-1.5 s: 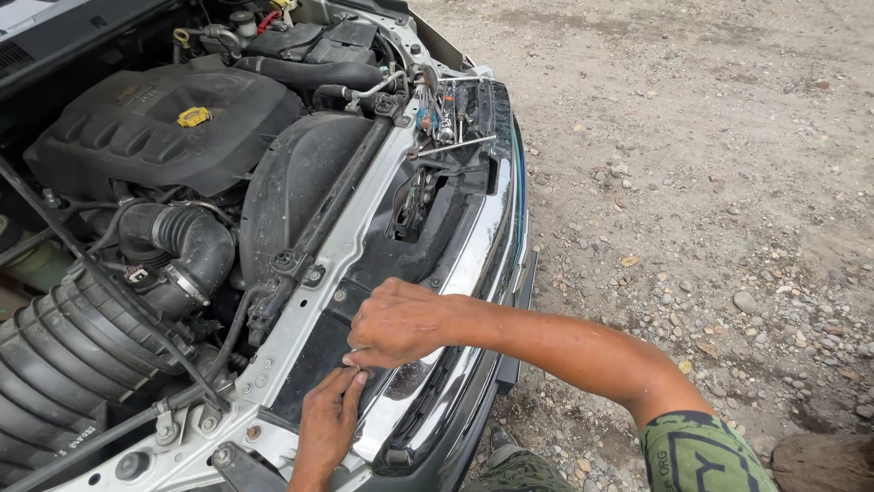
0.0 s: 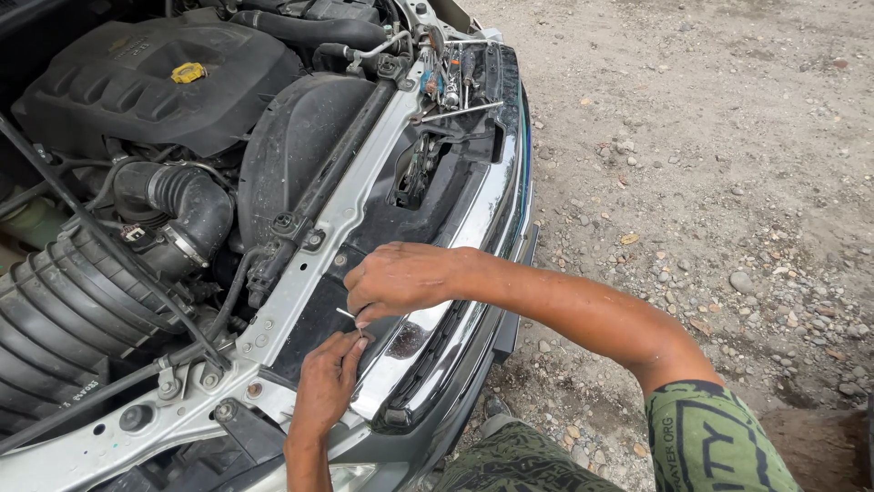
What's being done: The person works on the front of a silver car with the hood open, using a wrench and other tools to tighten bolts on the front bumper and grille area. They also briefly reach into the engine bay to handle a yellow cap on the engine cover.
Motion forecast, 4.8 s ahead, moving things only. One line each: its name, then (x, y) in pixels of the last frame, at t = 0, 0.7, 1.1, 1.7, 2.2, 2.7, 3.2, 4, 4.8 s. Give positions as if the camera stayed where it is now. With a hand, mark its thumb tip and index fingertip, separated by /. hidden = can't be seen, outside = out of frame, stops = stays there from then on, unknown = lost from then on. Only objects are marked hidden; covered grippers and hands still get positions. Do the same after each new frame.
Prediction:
small silver hex key: (350, 316) (375, 280) (394, 298) hidden hidden hidden (383, 316) (380, 304) (384, 303)
left hand: (362, 343)/(365, 335) (388, 317)/(390, 312) (402, 315)/(400, 311) (403, 318)/(401, 314) (404, 317)/(402, 314) (398, 311)/(395, 309) (390, 318)/(388, 316) (393, 323)/(394, 316) (387, 317)/(387, 313)
right hand: (368, 330)/(352, 311) (368, 298)/(366, 286) (395, 290)/(391, 281) (392, 295)/(382, 278) (383, 298)/(404, 289) (386, 295)/(416, 290) (400, 318)/(398, 298) (389, 319)/(371, 287) (382, 312)/(399, 292)

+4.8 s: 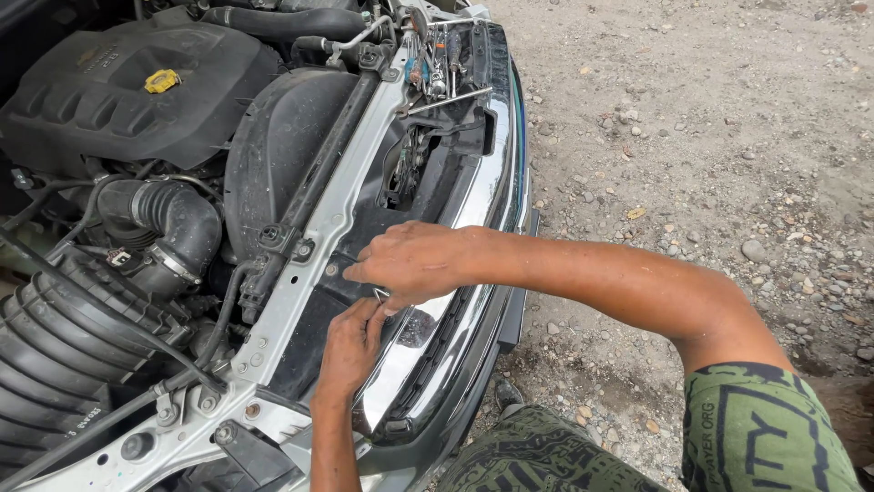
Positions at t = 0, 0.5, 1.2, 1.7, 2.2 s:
small silver hex key: (380, 294) (371, 270) (410, 257) hidden hidden
left hand: (384, 307)/(385, 301) (399, 291)/(397, 289) (430, 269)/(427, 266) (428, 277)/(425, 278) (429, 261)/(425, 260)
right hand: (377, 304)/(394, 281) (376, 285)/(382, 265) (424, 261)/(410, 246) (421, 271)/(425, 256) (428, 259)/(439, 232)

